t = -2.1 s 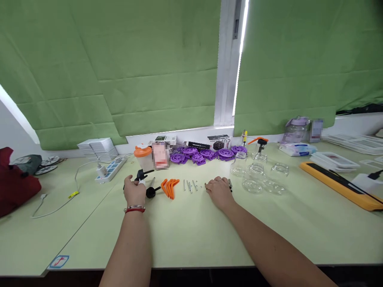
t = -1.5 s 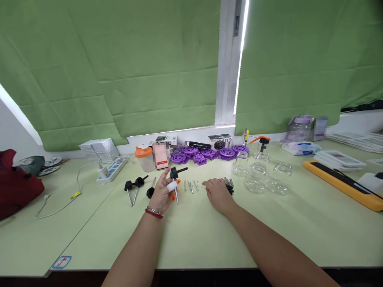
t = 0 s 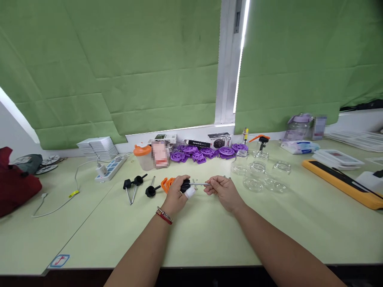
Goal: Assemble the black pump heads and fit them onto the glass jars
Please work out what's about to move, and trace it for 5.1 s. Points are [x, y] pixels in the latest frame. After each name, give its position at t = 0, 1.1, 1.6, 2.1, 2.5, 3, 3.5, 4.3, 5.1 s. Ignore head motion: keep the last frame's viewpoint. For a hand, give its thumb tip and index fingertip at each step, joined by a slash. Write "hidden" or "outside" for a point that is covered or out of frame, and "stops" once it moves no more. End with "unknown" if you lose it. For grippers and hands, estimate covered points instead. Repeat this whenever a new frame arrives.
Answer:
left hand: [194, 191]/[192, 178] [193, 188]/[190, 190] [193, 187]/[190, 190] [192, 187]/[189, 190] [192, 186]/[190, 191] [192, 187]/[190, 191] [193, 186]/[190, 191] [192, 186]/[189, 191] [190, 184]/[189, 190]
right hand: [210, 180]/[208, 184] [211, 184]/[212, 184] [212, 184]/[213, 186] [212, 183]/[213, 187] [212, 184]/[213, 189] [212, 183]/[216, 193] [210, 182]/[215, 193] [210, 181]/[216, 193] [211, 183]/[212, 187]

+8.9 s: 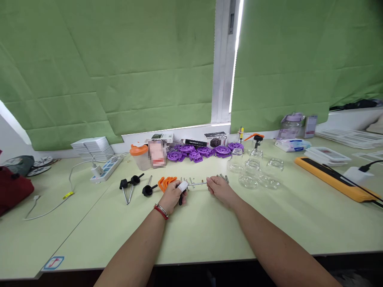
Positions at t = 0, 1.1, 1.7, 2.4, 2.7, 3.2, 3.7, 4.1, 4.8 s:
black pump head with metal tube: [180, 189] [180, 189] [180, 189] [181, 187] [134, 175] [133, 186] [138, 191] stops
black pump head with metal tube: [135, 180] [135, 180] [135, 180] [135, 180] [135, 180] [135, 180] [135, 180] [137, 180] [136, 168]
left hand: [188, 182]/[186, 189] [188, 183]/[186, 189] [187, 183]/[186, 189] [189, 188]/[186, 188] [141, 167]/[141, 172] [139, 180]/[138, 189] [142, 183]/[136, 188] [132, 186]/[130, 187] [132, 181]/[132, 181]

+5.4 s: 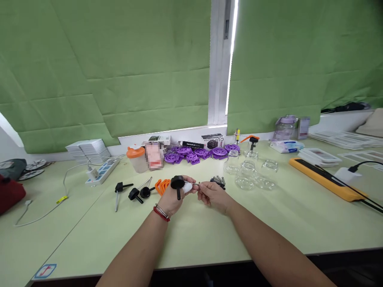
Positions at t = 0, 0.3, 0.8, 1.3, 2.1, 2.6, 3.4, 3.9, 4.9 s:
black pump head with metal tube: [177, 183] [177, 185] [172, 189] [167, 187] [172, 193] [179, 197] stops
left hand: [192, 185]/[191, 182] [189, 189]/[190, 181] [179, 183]/[178, 183] [173, 178]/[172, 181] [181, 189]/[179, 189] [190, 196]/[184, 199] [191, 200]/[187, 198] stops
right hand: [200, 183]/[197, 193] [201, 180]/[202, 190] [203, 179]/[201, 184] [199, 183]/[202, 186] [202, 194]/[204, 192] [206, 192]/[208, 192] [208, 193]/[208, 192] [209, 193]/[208, 193] [208, 191]/[209, 195]

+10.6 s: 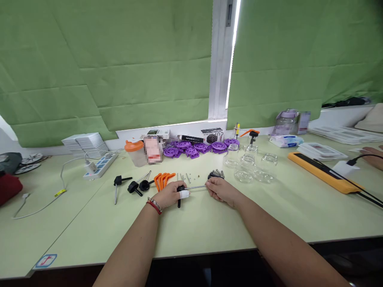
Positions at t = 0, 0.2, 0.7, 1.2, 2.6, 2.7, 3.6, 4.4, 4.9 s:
black pump head with metal tube: [181, 190] [181, 190] [180, 190] [180, 191] [127, 191] [126, 190] stops
black pump head with metal tube: [118, 180] [118, 180] [118, 180] [118, 180] [118, 180] [118, 180] [101, 185] [166, 178] [167, 182]
left hand: [191, 193]/[187, 193] [191, 193]/[187, 192] [191, 194]/[188, 193] [191, 195]/[187, 193] [127, 184]/[129, 184] [125, 184]/[127, 185] [108, 187]/[105, 181] [169, 166]/[173, 173] [174, 171]/[176, 181]
right hand: [205, 183]/[208, 188] [205, 186]/[207, 187] [205, 186]/[208, 189] [205, 186]/[209, 190] [204, 182]/[210, 194] [204, 182]/[210, 194] [204, 183]/[210, 194] [202, 187]/[202, 186] [203, 177]/[200, 180]

